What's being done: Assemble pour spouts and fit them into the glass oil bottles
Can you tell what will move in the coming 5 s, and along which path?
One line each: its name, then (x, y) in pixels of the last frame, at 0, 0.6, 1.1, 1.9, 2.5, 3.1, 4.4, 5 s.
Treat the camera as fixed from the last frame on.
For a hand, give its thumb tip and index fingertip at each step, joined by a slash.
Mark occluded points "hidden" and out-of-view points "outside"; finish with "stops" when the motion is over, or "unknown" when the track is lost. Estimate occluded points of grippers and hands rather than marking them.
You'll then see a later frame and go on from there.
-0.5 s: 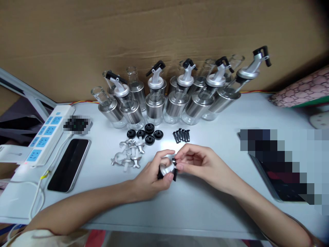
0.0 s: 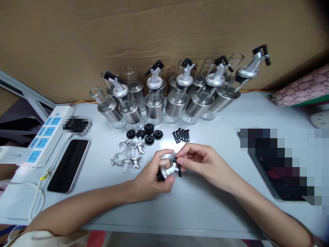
silver pour spout with black stopper: (168, 172) (168, 173) (168, 172) (166, 170) (167, 171) (169, 170) (209, 152) (217, 161)
left hand: (173, 178)/(172, 153) (175, 179)/(174, 156) (174, 177)/(175, 156) (171, 174)/(174, 157) (173, 176)/(174, 160) (176, 180)/(174, 155) (168, 178)/(179, 176) (139, 110)/(117, 81)
right hand: (175, 161)/(178, 162) (176, 172)/(180, 165) (173, 168)/(180, 165) (175, 169)/(178, 163) (173, 171)/(178, 165) (173, 176)/(174, 164) (206, 129)/(201, 136) (204, 132)/(200, 146)

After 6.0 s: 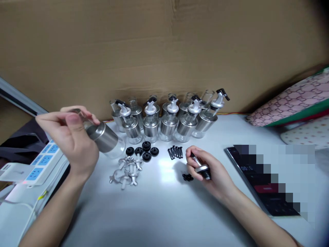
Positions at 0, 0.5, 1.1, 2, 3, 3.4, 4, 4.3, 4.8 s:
silver pour spout with black stopper: (202, 168) (198, 164) (194, 152) (186, 162) (185, 170) (186, 172) (117, 123) (77, 108) (103, 115)
black spout lever: hidden hidden (207, 146) (187, 152) (189, 164) (189, 166) (103, 108) (62, 92) (99, 107)
glass oil bottle with steel sleeve: (103, 137) (170, 164) (172, 160) (177, 167) (177, 172) (178, 173) (145, 149) (110, 132) (116, 132)
left hand: (76, 109)/(76, 121) (182, 176)/(176, 172) (183, 171)/(175, 152) (190, 181)/(189, 167) (188, 186)/(188, 175) (188, 184)/(192, 178) (136, 133)/(113, 130) (103, 100)/(66, 101) (117, 105)/(105, 111)
right hand: (191, 150)/(190, 157) (194, 147)/(193, 149) (205, 139)/(211, 138) (215, 156)/(185, 157) (228, 169)/(184, 169) (208, 164)/(181, 173) (249, 133)/(206, 136) (262, 126)/(217, 135) (252, 131)/(203, 148)

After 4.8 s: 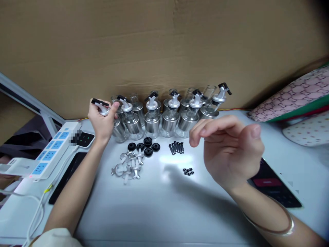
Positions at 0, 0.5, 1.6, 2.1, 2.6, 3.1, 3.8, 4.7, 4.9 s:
left hand: (119, 101)/(107, 107) (110, 103)/(98, 100) (184, 201)/(182, 203) (184, 185)/(174, 189) (176, 156)/(175, 159) (182, 162)/(177, 170) (178, 156)/(172, 171) (177, 154)/(172, 169) (176, 156)/(170, 172)
right hand: (252, 120)/(204, 138) (175, 135)/(173, 147) (144, 159)/(145, 160) (174, 156)/(178, 158) (177, 153)/(182, 161) (176, 157)/(174, 156) (186, 159)/(186, 165) (179, 165)/(176, 161) (180, 159)/(179, 159)

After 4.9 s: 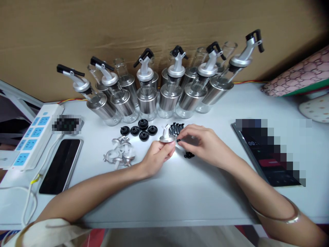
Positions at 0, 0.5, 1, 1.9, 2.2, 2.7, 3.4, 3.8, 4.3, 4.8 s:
silver pour spout body: (167, 135) (170, 141) (173, 143) (173, 144) (173, 145) (173, 146) (172, 146) (175, 145) (176, 144) (193, 132)
small black plug: (178, 141) (183, 131) (181, 133) (181, 134) (181, 134) (181, 135) (179, 135) hidden hidden hidden
left hand: (175, 141)/(167, 157) (177, 147)/(162, 160) (179, 151)/(165, 161) (180, 153)/(165, 162) (180, 153)/(165, 162) (179, 156)/(165, 163) (179, 154)/(165, 163) (180, 157)/(170, 161) (180, 156)/(170, 159) (137, 125)/(147, 122)
right hand: (180, 142)/(178, 142) (186, 131)/(181, 129) (184, 135)/(181, 133) (183, 136)/(180, 133) (183, 136)/(180, 135) (183, 137)/(180, 137) (181, 140)/(178, 138) (168, 153)/(179, 136) (171, 153)/(183, 136) (188, 140)/(201, 118)

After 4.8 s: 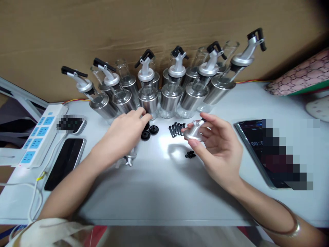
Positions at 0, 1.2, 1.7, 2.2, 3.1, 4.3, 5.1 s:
silver pour spout body: (194, 131) (198, 127) (186, 132) (179, 136) (177, 141) (177, 136) (176, 139)
round black ribbed stopper: hidden (182, 144) (175, 141) (173, 138) (172, 141) (176, 139) (175, 142)
left hand: (139, 124)/(149, 121) (180, 150)/(173, 146) (175, 147)/(167, 143) (169, 144)/(167, 140) (171, 146)/(167, 146) (179, 145)/(171, 135) (181, 148)/(169, 140)
right hand: (189, 139)/(201, 117) (193, 129)/(198, 118) (184, 135)/(193, 129) (185, 134)/(184, 133) (181, 140)/(179, 139) (179, 144)/(178, 135) (179, 147)/(176, 139)

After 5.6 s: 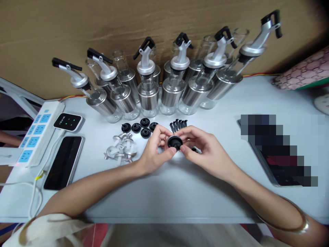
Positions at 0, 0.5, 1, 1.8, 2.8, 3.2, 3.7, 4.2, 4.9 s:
silver pour spout body: (175, 140) (174, 143) (174, 146) (175, 131) (175, 132) (171, 131) (173, 138) (175, 142) (175, 142)
round black ribbed stopper: (175, 143) (174, 146) (174, 149) (176, 137) (175, 139) (172, 139) (172, 145) (170, 148) (170, 148)
black spout lever: hidden (186, 125) (186, 125) (186, 125) (186, 125) (186, 125) (189, 132) (186, 125) (182, 131)
left hand: (180, 148)/(169, 138) (177, 152)/(169, 137) (175, 156)/(169, 143) (175, 143)/(169, 133) (179, 144)/(181, 133) (175, 142)/(176, 134) (176, 149)/(167, 131) (176, 154)/(174, 127) (175, 154)/(175, 127)
right hand: (179, 148)/(174, 139) (179, 151)/(173, 145) (180, 154)/(176, 149) (177, 147)/(177, 133) (183, 138)/(179, 135) (190, 134)/(184, 134) (192, 137)/(198, 138) (190, 130)/(195, 134) (183, 139)/(189, 142)

